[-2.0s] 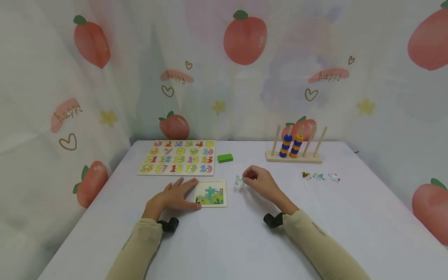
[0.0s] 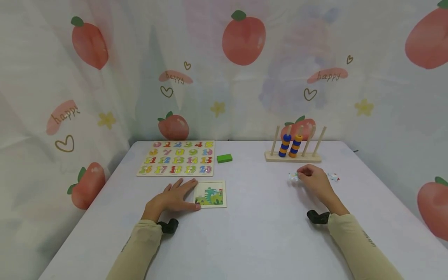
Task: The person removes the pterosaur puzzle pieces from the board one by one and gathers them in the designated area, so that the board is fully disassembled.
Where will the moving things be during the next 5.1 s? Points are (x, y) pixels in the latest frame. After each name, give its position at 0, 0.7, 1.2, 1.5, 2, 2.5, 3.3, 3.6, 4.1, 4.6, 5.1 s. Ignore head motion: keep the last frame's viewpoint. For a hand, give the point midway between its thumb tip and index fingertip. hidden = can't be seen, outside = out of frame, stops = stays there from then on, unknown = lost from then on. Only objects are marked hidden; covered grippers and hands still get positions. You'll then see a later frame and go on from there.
pale blue and white puzzle piece: (293, 178) (305, 180) (308, 181) (308, 182) (308, 182) (309, 183) stops
right hand: (305, 173) (318, 176) (320, 180) (320, 179) (320, 175) (302, 167) (265, 165) (254, 165) (235, 172) (220, 183) (217, 189)

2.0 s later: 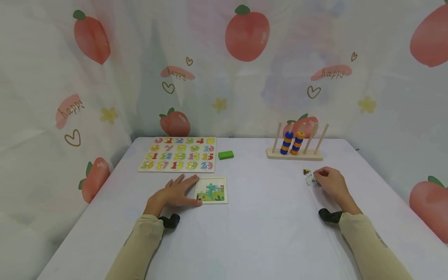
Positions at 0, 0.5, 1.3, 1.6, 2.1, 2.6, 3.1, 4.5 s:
right hand: (322, 174) (304, 165) (266, 163) (255, 162) (237, 169) (222, 179) (218, 186) (219, 184)

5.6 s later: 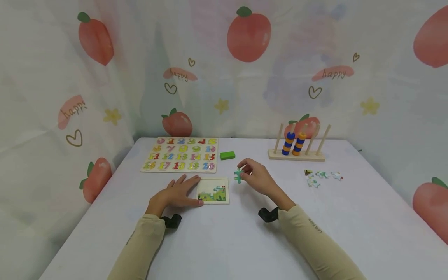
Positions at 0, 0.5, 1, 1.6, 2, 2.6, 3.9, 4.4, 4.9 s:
teal puzzle piece: (239, 176) (252, 174) (267, 174) (287, 173) (304, 169) (324, 173) (325, 183) stops
right hand: (247, 170) (261, 168) (275, 168) (294, 166) (313, 163) (335, 169) (337, 177) (315, 169) (285, 171)

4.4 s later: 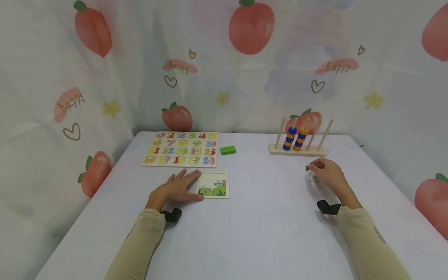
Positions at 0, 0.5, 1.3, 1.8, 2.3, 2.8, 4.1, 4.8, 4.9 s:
blue-green puzzle piece with red mark: (221, 184) (221, 184) (221, 184) (221, 184) (220, 184) (219, 183) (229, 178) (243, 171) (246, 170)
right hand: (317, 165) (287, 167) (251, 173) (235, 179) (231, 185) (232, 184) (241, 175) (256, 168) (257, 167)

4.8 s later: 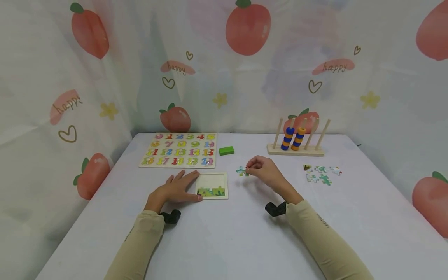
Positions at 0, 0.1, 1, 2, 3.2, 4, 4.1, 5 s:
blue-green puzzle piece with red mark: (242, 171) (244, 170) (267, 165) (297, 165) (332, 170) (339, 179) stops
right hand: (254, 168) (256, 167) (278, 161) (308, 161) (344, 165) (353, 176) stops

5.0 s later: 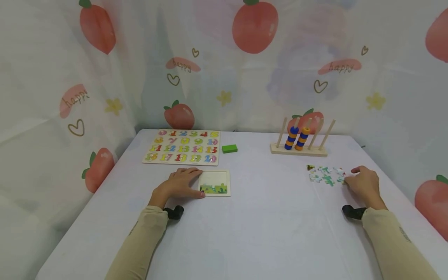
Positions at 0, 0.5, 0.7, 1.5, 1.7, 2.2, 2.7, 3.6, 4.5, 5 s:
right hand: (359, 175) (345, 162) (329, 157) (281, 158) (271, 160) (248, 161) (226, 171) (215, 183) (214, 183) (216, 179)

